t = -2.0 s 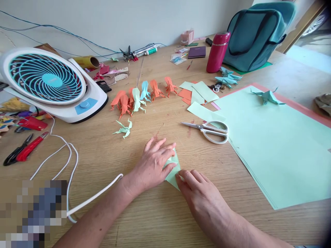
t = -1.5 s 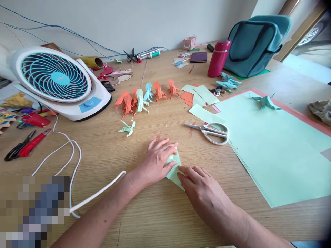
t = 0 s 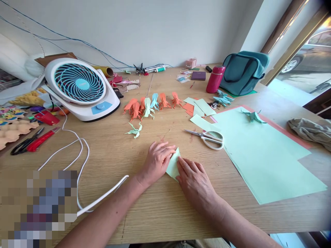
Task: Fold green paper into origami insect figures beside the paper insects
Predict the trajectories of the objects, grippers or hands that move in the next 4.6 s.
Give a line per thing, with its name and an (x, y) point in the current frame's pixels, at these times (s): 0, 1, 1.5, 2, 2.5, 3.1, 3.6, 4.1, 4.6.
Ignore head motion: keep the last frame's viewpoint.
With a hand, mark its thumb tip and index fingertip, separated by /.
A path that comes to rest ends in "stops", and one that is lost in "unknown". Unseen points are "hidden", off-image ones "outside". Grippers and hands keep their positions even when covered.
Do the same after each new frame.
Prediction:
left hand: (171, 155)/(177, 154) (179, 172)/(181, 155) (183, 173)/(181, 152) (176, 165)/(179, 152) (175, 164)/(177, 150) (165, 158)/(168, 145) (167, 159)/(166, 144) (169, 155)/(168, 141) (170, 154)/(168, 139)

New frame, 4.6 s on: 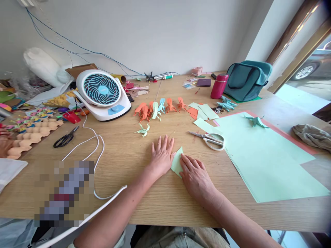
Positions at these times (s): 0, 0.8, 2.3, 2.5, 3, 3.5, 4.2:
folded light green origami paper: (177, 163) (180, 170) (181, 148) (182, 150) (183, 155) (183, 156) (175, 148)
left hand: (174, 152)/(172, 138) (172, 149)/(175, 148) (174, 148)/(171, 155) (175, 150)/(172, 156) (175, 149)/(172, 158) (175, 150)/(172, 158) (166, 142)/(164, 149)
right hand: (182, 171)/(179, 160) (182, 165)/(181, 156) (185, 141)/(188, 147) (183, 142)/(186, 149) (184, 142)/(188, 152) (183, 143)/(191, 153) (180, 148)/(188, 158)

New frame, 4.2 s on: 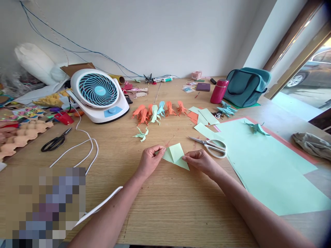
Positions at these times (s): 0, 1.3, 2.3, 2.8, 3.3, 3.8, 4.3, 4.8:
folded light green origami paper: (176, 156) (171, 149) (174, 163) (175, 162) (177, 161) (181, 164) (181, 168) (180, 167)
left hand: (166, 149)/(164, 157) (161, 145)/(160, 152) (167, 156)/(164, 164) unknown
right hand: (181, 156)/(189, 167) (188, 148)/(194, 158) (184, 161)/(185, 163) unknown

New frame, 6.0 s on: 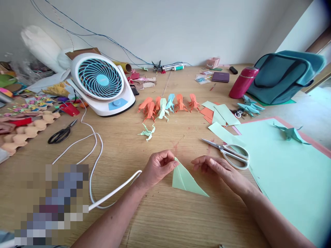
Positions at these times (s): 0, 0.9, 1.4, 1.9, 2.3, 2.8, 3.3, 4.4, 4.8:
folded light green origami paper: (185, 180) (187, 162) (188, 155) (186, 151) (185, 152) (186, 167) (189, 177) (194, 178) (195, 176)
left hand: (180, 162)/(173, 167) (173, 158)/(176, 160) (173, 163)/(175, 164) (169, 157)/(173, 158) (172, 158)/(176, 156) (174, 165)/(182, 158) (176, 172)/(187, 170) (186, 178)/(191, 169) (188, 171)/(189, 168)
right hand: (204, 162)/(194, 168) (199, 166)/(194, 168) (207, 159)/(199, 155) (204, 162)/(197, 154) (203, 162)/(198, 155) (197, 172)/(186, 166) (192, 181)/(191, 175) (201, 175)/(194, 170) (205, 167)/(206, 168)

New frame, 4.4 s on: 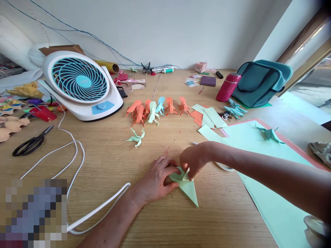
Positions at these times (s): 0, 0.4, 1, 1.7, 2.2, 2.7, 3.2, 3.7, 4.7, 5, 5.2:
folded light green origami paper: (186, 184) (186, 182) (188, 193) (192, 196) (189, 191) stops
left hand: (178, 185)/(182, 175) (180, 178)/(180, 174) (181, 181)/(181, 180) (182, 187)/(183, 185) (176, 185)/(175, 182) (175, 183)/(174, 183) (173, 179)/(171, 181) (172, 178)/(170, 181) (170, 175)/(169, 181) stops
right hand: (193, 181)/(186, 176) (196, 172)/(197, 173) (188, 189)/(188, 184) (188, 186)/(196, 188) (191, 183)/(194, 184) (190, 184)/(197, 191) (191, 184)/(195, 190) (191, 182)/(197, 189) (191, 179)/(198, 187) (191, 177)/(195, 184) (191, 177)/(194, 181)

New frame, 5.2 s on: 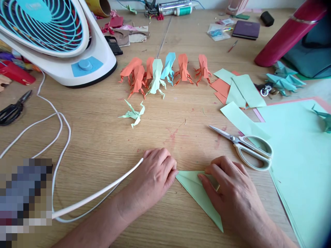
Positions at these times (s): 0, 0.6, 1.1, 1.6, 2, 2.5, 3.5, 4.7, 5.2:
folded light green origami paper: (199, 192) (199, 192) (198, 192) (199, 192) (202, 196) (202, 204) (205, 226) (192, 202) (189, 203)
left hand: (175, 168)/(172, 173) (179, 174)/(172, 173) (179, 175)/(172, 173) (178, 175)/(173, 174) (179, 176)/(173, 174) (182, 182)/(172, 181) (184, 191)/(174, 188) (192, 195)/(186, 185) (188, 191)/(184, 178)
right hand: (203, 173)/(206, 179) (203, 172)/(207, 178) (202, 172)/(207, 178) (200, 174)/(207, 176) (201, 177)/(208, 180) (202, 180)/(207, 186) (206, 191)/(213, 200) (199, 198)/(204, 185) (199, 194)/(202, 198)

